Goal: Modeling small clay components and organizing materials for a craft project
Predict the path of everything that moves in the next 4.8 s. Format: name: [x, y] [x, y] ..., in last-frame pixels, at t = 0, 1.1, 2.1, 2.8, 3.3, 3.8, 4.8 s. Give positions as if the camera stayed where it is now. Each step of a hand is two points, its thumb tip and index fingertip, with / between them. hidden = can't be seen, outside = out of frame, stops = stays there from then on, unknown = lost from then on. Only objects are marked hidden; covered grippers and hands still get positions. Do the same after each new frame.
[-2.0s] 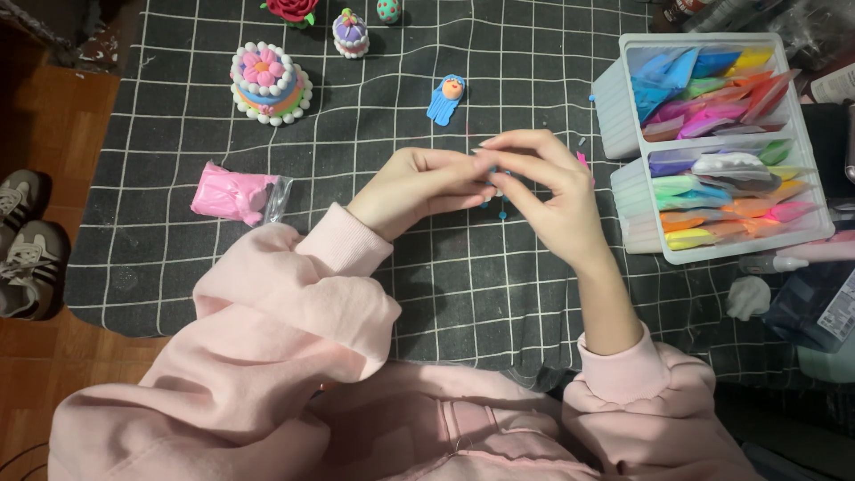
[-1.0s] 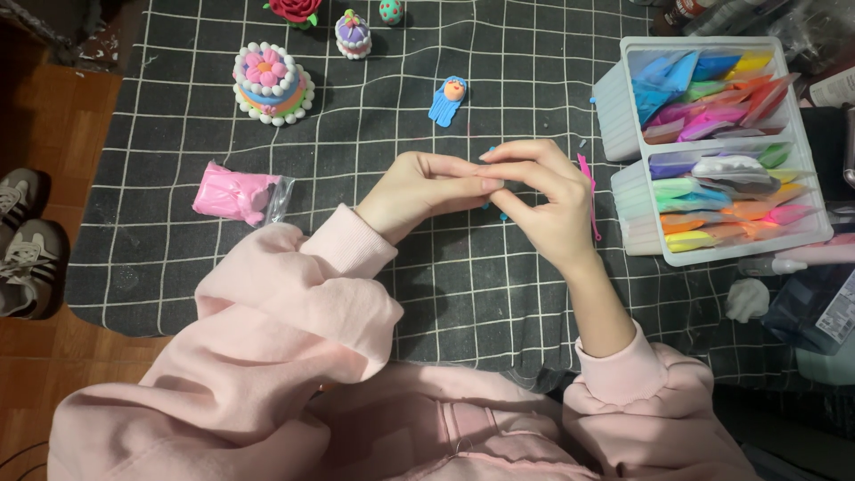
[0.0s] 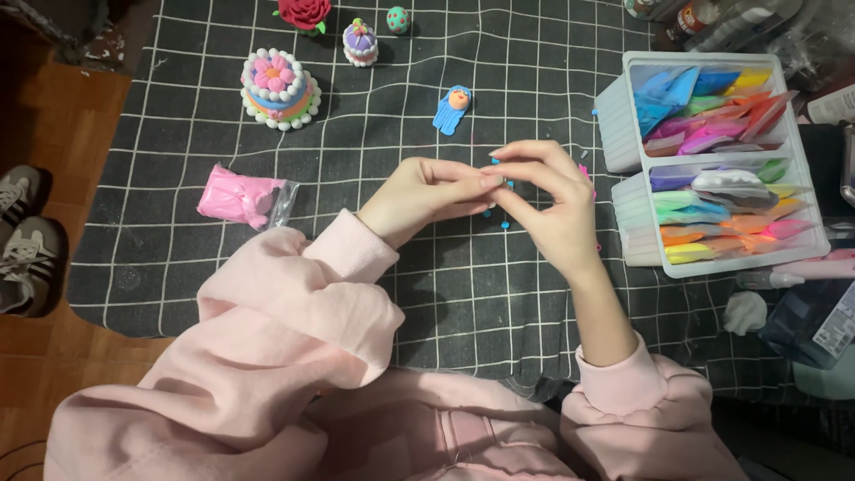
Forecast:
small blue clay ball: hidden hidden hidden [492, 179] hidden hidden [454, 179]
left hand: [498, 181]/[502, 183] [497, 194]/[498, 180] [497, 186]/[500, 180] [486, 144]/[497, 176] [497, 185]/[501, 181] [497, 181]/[500, 175] [427, 113]/[443, 128]
right hand: [489, 186]/[489, 169] [492, 182]/[487, 176] [489, 181]/[484, 175] [490, 183]/[485, 168] [492, 181]/[488, 170] [494, 180]/[490, 171] [448, 193]/[454, 182]

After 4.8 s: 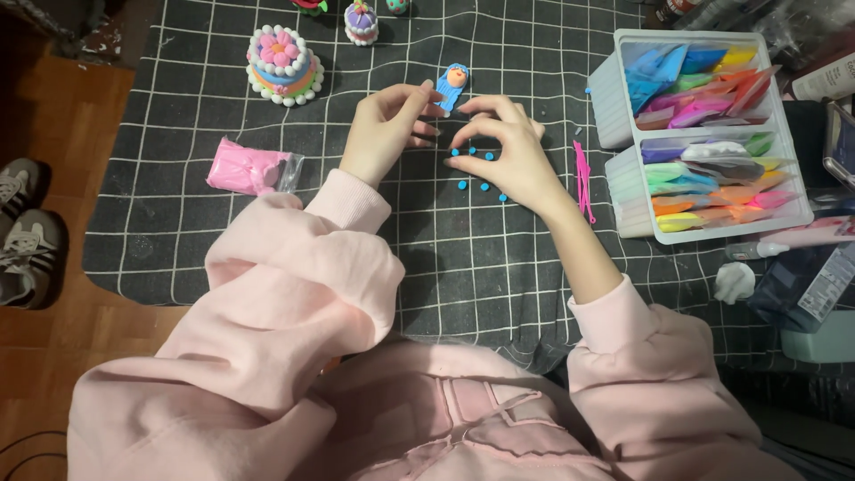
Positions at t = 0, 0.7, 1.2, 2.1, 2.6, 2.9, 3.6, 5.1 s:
small blue clay ball: hidden [471, 167] [471, 167] [476, 168] [508, 152] [480, 194] hidden hidden
left hand: [428, 84]/[443, 101] [431, 192]/[410, 139] [465, 322]/[452, 252] [469, 332]/[473, 275] [443, 175]/[460, 174] [469, 194]/[487, 203] [473, 211]/[469, 200] [472, 220]/[473, 205]
right hand: [449, 166]/[454, 154] [612, 157]/[563, 156] [542, 288]/[539, 245] [474, 174]/[481, 158] [505, 159]/[510, 146] [477, 202]/[481, 187] [470, 201]/[469, 195] [466, 207]/[461, 203]

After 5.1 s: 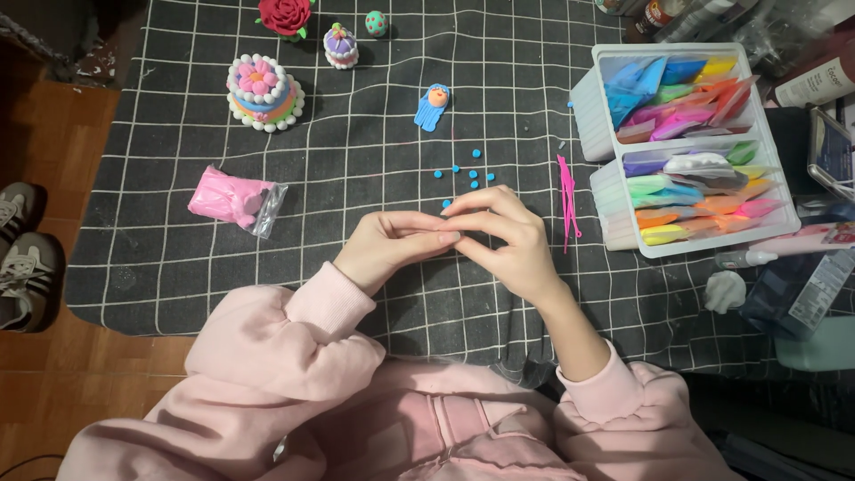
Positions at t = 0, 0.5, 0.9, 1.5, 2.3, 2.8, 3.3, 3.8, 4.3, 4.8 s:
small blue clay ball: hidden hidden [464, 208] [459, 183] [466, 189] [466, 188] [466, 190] [482, 171] [478, 187] [489, 183]
left hand: [454, 241]/[455, 225] [453, 240]/[453, 222] [415, 180]/[447, 199] [378, 170]/[408, 179] [283, 461]/[298, 475] [149, 448]/[197, 444] outside [149, 453]/[273, 463] [458, 187]/[481, 197] [458, 192]/[466, 190]
right hand: [446, 230]/[440, 227] [444, 228]/[441, 231] [462, 209]/[462, 204] [465, 192]/[462, 182] [473, 193]/[469, 184] [474, 194]/[467, 187] [471, 195]/[470, 191] [484, 175]/[476, 167] [473, 193]/[476, 175] [481, 187]/[484, 172]

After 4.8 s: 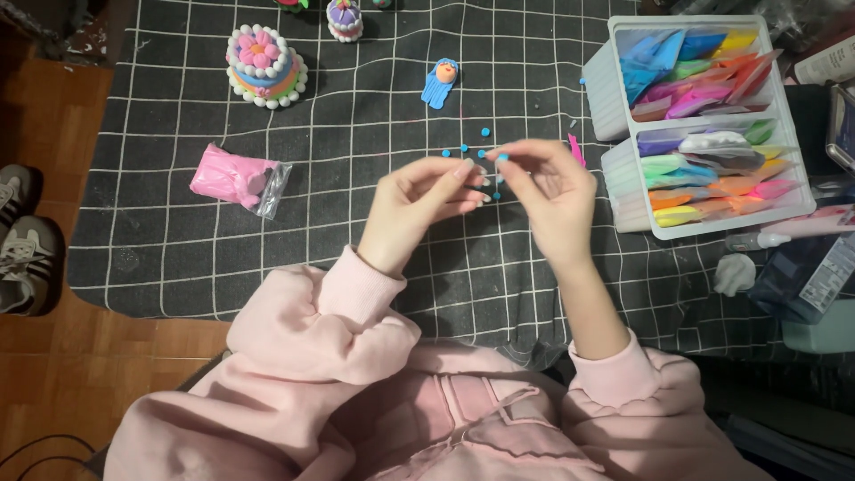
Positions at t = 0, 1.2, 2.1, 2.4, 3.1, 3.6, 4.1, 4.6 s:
small blue clay ball: [502, 158] [471, 189] hidden hidden hidden hidden hidden hidden
left hand: [470, 167]/[478, 165] [477, 199]/[481, 192] [475, 212]/[473, 199] [475, 212]/[474, 198] [476, 215]/[473, 200] [475, 206]/[477, 198] [477, 209]/[475, 200] [474, 214]/[471, 199]
right hand: [494, 163]/[497, 147] [471, 196]/[464, 177] [465, 200]/[462, 202] [468, 201]/[462, 200] [467, 203]/[460, 199] [467, 202]/[462, 197] [466, 208]/[459, 191] [466, 202]/[463, 200]

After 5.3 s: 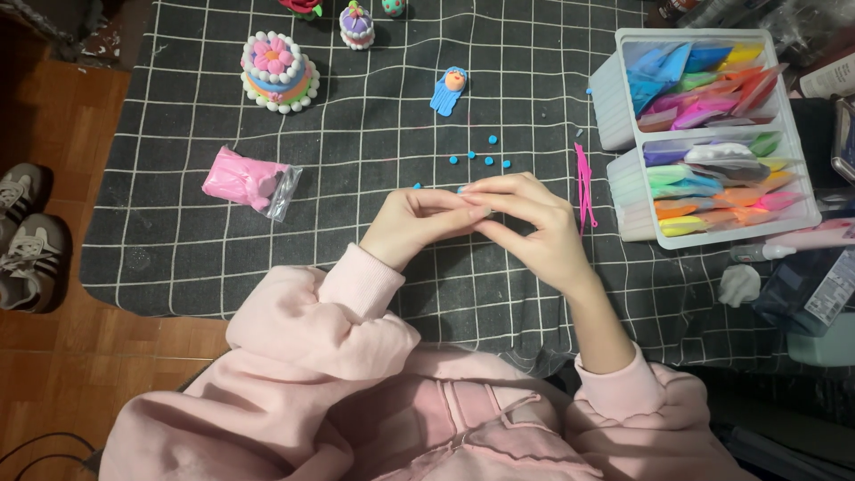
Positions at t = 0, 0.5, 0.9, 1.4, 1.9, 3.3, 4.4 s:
left hand: [484, 214]/[483, 209] [486, 216]/[483, 203] [484, 213]/[483, 202] [394, 142]/[417, 156] [414, 157]/[419, 158] [503, 281]/[499, 242] [501, 257]/[510, 262]
right hand: [473, 219]/[466, 200] [474, 210]/[472, 205] [479, 207]/[476, 203] [481, 144]/[481, 136] [468, 141]/[461, 131] [529, 251]/[524, 244] [501, 257]/[489, 227]

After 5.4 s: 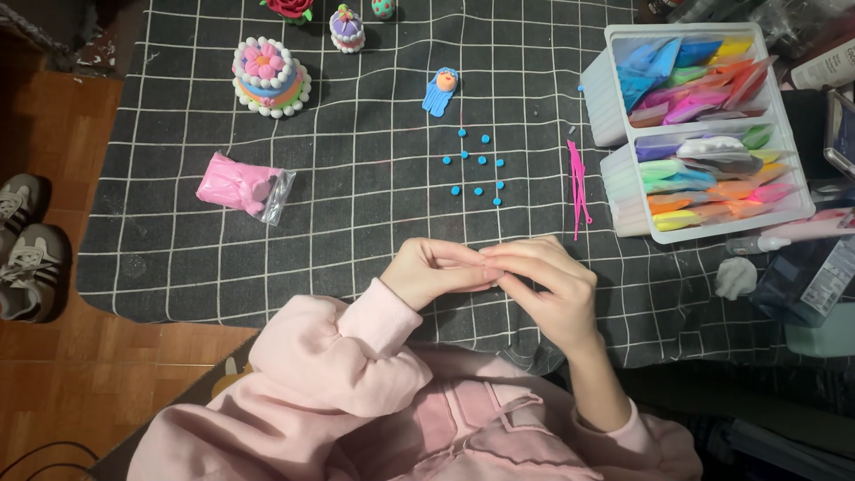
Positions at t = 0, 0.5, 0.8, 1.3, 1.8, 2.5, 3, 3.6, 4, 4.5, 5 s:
small blue clay ball: hidden hidden hidden hidden hidden hidden [487, 255] [491, 260] [487, 227] [477, 240] hidden
left hand: [494, 278]/[493, 262] [495, 279]/[495, 263] [492, 270]/[491, 255] [491, 270]/[490, 256] [491, 263]/[493, 253] [488, 272]/[485, 252] [489, 270]/[488, 254] [492, 271]/[492, 253] [444, 201]/[482, 229] [481, 251]/[482, 241] [484, 254]/[483, 240]
right hand: [490, 266]/[486, 266] [495, 274]/[483, 263] [482, 266]/[484, 251] [483, 260]/[481, 256] [489, 263]/[480, 248] [483, 258]/[481, 260] [484, 266]/[479, 243] [483, 258]/[484, 254] [478, 234]/[477, 217] [476, 246]/[469, 233] [477, 244]/[474, 242]

